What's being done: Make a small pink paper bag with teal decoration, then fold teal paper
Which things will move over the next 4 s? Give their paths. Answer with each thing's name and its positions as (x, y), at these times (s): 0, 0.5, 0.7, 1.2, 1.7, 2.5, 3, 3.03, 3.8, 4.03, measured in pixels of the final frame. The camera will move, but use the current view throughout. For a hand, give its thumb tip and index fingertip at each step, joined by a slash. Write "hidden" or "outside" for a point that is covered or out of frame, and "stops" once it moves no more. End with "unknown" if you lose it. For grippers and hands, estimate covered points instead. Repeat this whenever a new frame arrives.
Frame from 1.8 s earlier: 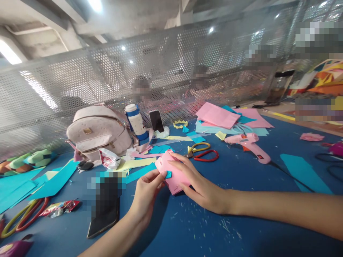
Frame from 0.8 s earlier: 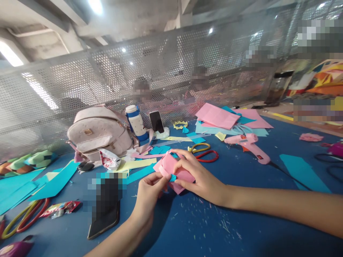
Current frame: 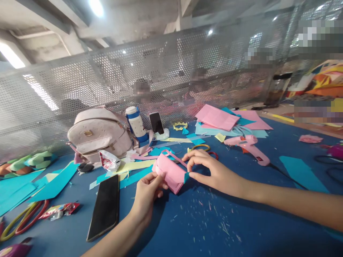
pink paper bag: (171, 173) (174, 176) (173, 177) (168, 183) (170, 174) stops
small teal paper diamond: (186, 177) (203, 190) stops
pink hot glue gun: (247, 145) (247, 145) (247, 145) (249, 144) (244, 155) (255, 146) (226, 157) (225, 158) (212, 156) (211, 155)
left hand: (168, 171)/(164, 179) (168, 170)/(164, 177) (169, 172)/(168, 170) (165, 174)/(165, 164) (172, 185)/(180, 179) (210, 191)/(212, 196) (197, 207)/(203, 202) (197, 207)/(203, 202) unknown
right hand: (190, 174)/(191, 175) (231, 173)/(233, 178) (259, 158)/(271, 165) (250, 152)/(246, 153) (248, 165)/(242, 167) (246, 157)/(246, 164) (232, 175)/(233, 186) (231, 176)/(232, 186) (230, 189)/(213, 182) (229, 187)/(213, 180)

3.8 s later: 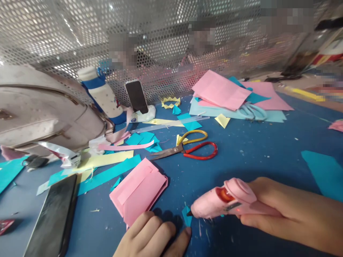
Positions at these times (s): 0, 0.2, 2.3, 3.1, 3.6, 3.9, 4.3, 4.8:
pink hot glue gun: (232, 201) (232, 204) hidden hidden (239, 210) (239, 210) (238, 207) (239, 206)

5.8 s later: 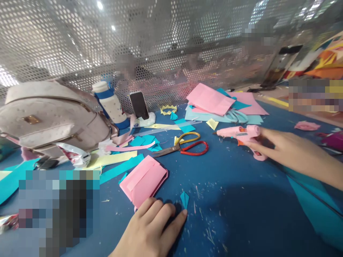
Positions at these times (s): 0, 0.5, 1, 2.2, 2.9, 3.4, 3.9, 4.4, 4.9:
pink paper bag: (144, 181) (144, 181) (144, 181) (144, 181) (149, 180) (151, 187) (148, 188) stops
small teal paper diamond: (184, 199) (184, 199) (185, 200) (172, 189) (167, 176) (155, 178) (145, 179) stops
left hand: (177, 227)/(187, 210) (171, 231)/(189, 214) (173, 231)/(189, 212) (131, 165)/(132, 166) (149, 193)/(147, 171) (146, 189)/(143, 173) stops
right hand: (247, 142)/(251, 140) (190, 188)/(190, 194) (180, 195)/(185, 194) (175, 179)/(178, 185) (171, 167)/(175, 172) (149, 171)/(152, 171) (151, 179)/(154, 176) (146, 184)/(154, 182) (147, 185)/(152, 189)

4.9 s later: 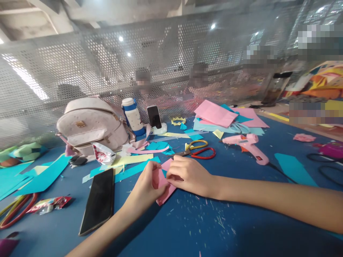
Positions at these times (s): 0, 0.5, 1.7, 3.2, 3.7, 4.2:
left hand: (163, 184)/(162, 168) (166, 183)/(160, 168) (165, 183)/(161, 168) (166, 183)/(164, 171) (166, 182)/(163, 175) (164, 179)/(163, 175)
right hand: (167, 177)/(171, 180) (169, 181)/(159, 170) (166, 182)/(159, 169) (170, 169)/(171, 168) stops

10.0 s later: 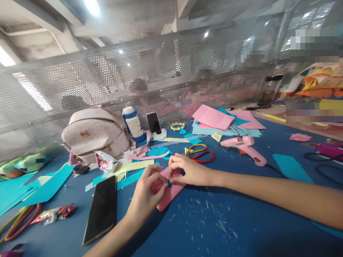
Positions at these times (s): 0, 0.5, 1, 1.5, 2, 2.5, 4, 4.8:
pink paper bag: (169, 188) (169, 188) (169, 188) (170, 189) (170, 188) (171, 188) (173, 171) (184, 150)
small teal paper diamond: (169, 183) (169, 183) (169, 183) (170, 182) (167, 178) (169, 179) (163, 175) hidden
left hand: (164, 184)/(166, 188) (164, 183)/(166, 186) (165, 183)/(167, 187) (165, 180)/(168, 185) (159, 170)/(160, 169) (159, 170)/(161, 168) (170, 181)/(169, 166) (179, 202)/(181, 175)
right hand: (169, 183)/(170, 180) (169, 183)/(168, 179) (169, 184)/(168, 180) (168, 186)/(169, 180) (169, 182)/(163, 170) (174, 171)/(174, 173) (174, 153)/(171, 162) (177, 132)/(169, 133)

